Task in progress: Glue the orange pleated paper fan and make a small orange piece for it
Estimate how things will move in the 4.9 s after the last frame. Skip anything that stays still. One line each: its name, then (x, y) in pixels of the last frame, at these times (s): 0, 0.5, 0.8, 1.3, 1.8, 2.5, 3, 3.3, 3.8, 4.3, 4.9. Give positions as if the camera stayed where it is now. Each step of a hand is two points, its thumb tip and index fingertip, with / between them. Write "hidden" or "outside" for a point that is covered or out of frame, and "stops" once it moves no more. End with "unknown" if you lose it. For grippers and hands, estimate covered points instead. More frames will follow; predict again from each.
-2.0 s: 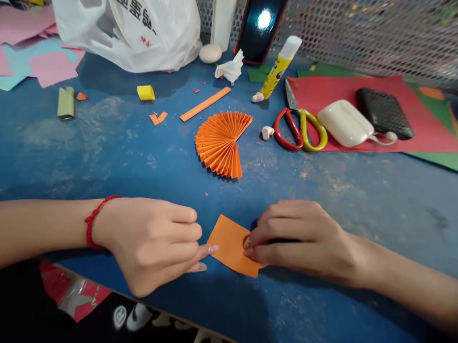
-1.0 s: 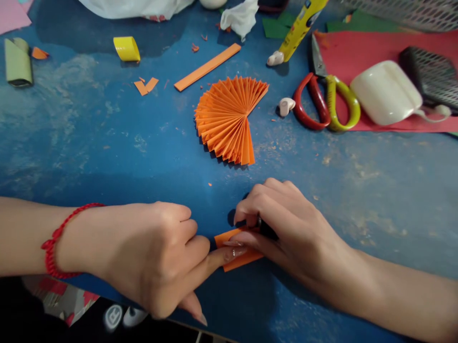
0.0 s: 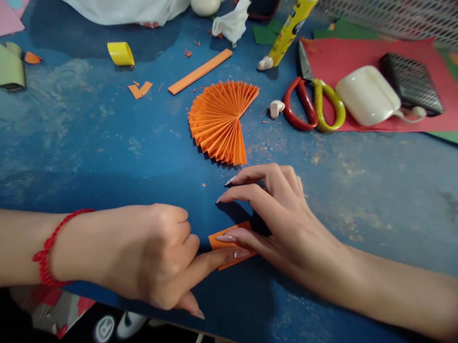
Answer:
small orange paper piece: (233, 245) (229, 241) (233, 247) (237, 256) (255, 234) (258, 233) (257, 244) (258, 227) (269, 257) (261, 288) (254, 267)
left hand: (206, 301)/(222, 252) (217, 313)/(240, 246) (179, 332)/(229, 261) (176, 316)/(217, 266) (232, 289)/(224, 256) (281, 232)/(257, 254) (291, 258)/(238, 257) (283, 249)/(248, 250) (285, 259)/(238, 265) unknown
right hand: (221, 230)/(222, 201) (220, 233)/(222, 201) (220, 233)/(223, 199) (258, 284)/(247, 256) (278, 249)/(272, 248) (260, 248)/(272, 238) (271, 257)/(273, 259) (292, 248)/(282, 253) (298, 270)/(288, 276) (286, 310)/(276, 292) (290, 275)/(270, 274)

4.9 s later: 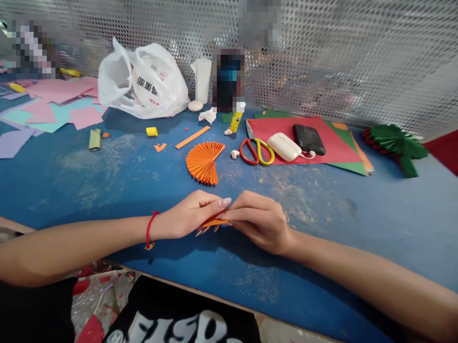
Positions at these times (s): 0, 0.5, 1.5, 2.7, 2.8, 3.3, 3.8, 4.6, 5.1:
small orange paper piece: (215, 221) (216, 229) (222, 203) (225, 213) (225, 213) (225, 214) (224, 212) (224, 210) (232, 211)
left hand: (235, 201)/(215, 223) (228, 215)/(216, 227) (229, 205)/(223, 217) (243, 231)/(213, 242) (243, 230)/(213, 241) (243, 228)/(212, 241) (244, 228)/(214, 241) (220, 205)/(204, 211) (223, 242)/(226, 210)
right hand: (229, 221)/(221, 221) (222, 222)/(227, 229) (227, 200)/(230, 210) (220, 243)/(222, 237) (220, 242)/(221, 237) (225, 240)/(224, 237) (225, 240)/(224, 236) (231, 216)/(237, 229) (235, 194)/(251, 206)

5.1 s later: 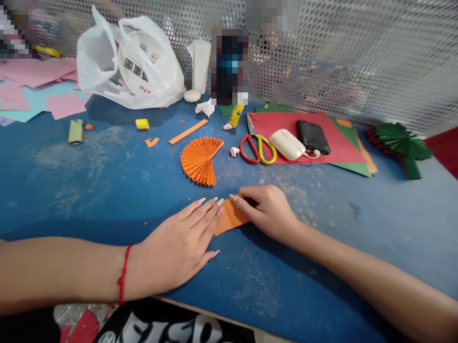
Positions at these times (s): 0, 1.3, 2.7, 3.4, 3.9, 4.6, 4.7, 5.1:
small orange paper piece: (230, 216) (231, 215) (223, 222) stops
left hand: (220, 250)/(224, 214) (221, 265)/(229, 222) (206, 251)/(217, 232) (211, 239)/(222, 231) (211, 261)/(222, 234) (209, 256)/(224, 232) (209, 254)/(225, 231) (210, 255)/(228, 231)
right hand: (234, 197)/(251, 210) (247, 205)/(253, 219) (238, 238)/(233, 240) (240, 217)/(238, 223) (239, 215)/(241, 225) stops

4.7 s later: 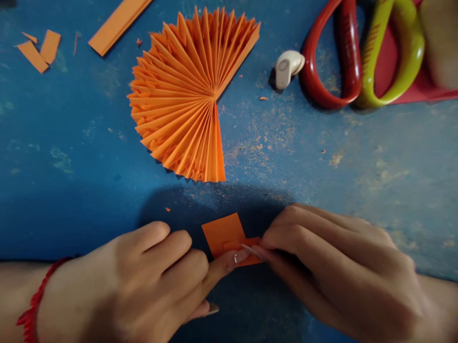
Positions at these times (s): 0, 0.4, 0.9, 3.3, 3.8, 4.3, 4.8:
small orange paper piece: (229, 239) (229, 240) (228, 239) (230, 241) (226, 251) (225, 256) (226, 255)
left hand: (205, 294)/(233, 258) (206, 297)/(238, 262) (209, 302)/(242, 256) (183, 311)/(228, 298) (190, 302)/(214, 278) (187, 305)/(220, 292) (187, 303)/(218, 283)
right hand: (268, 238)/(267, 255) (271, 239)/(268, 260) (272, 245)/(270, 258) (279, 332)/(244, 295) (292, 316)/(253, 288) (287, 308)/(262, 295) (262, 330)/(247, 300)

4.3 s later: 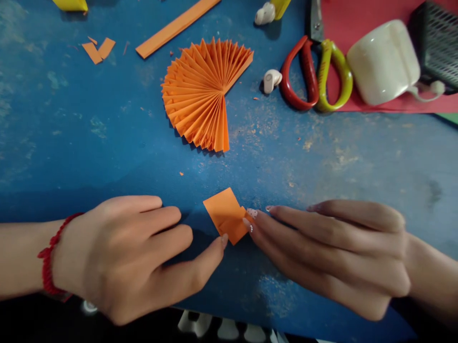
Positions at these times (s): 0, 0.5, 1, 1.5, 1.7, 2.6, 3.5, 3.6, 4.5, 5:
left hand: (194, 257)/(224, 240) (194, 254)/(221, 235) (192, 255)/(228, 239) (181, 252)/(224, 241) (191, 262)/(222, 247) (209, 285)/(243, 244) (208, 294)/(231, 234) (208, 293)/(231, 235) (203, 281)/(230, 235) (204, 284)/(229, 239)
right hand: (278, 247)/(258, 247) (259, 261)/(245, 251) (262, 215)/(251, 230) (255, 212)/(252, 223) (255, 210)/(251, 221) (255, 211)/(253, 222) (255, 214)/(251, 222) (254, 215)/(251, 221) (248, 205)/(247, 217) (245, 204)/(247, 215)

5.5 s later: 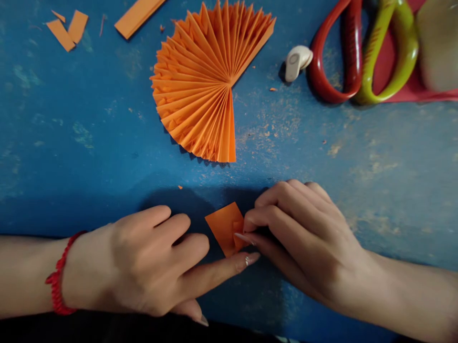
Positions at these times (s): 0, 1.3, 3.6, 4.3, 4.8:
left hand: (214, 309)/(249, 254) (216, 307)/(245, 244) (199, 271)/(238, 247) (198, 272)/(236, 249) (199, 296)/(233, 259)
right hand: (249, 223)/(250, 230) (247, 225)/(250, 230) (268, 247)/(267, 262) (265, 246)/(249, 253) (263, 236)/(257, 248)

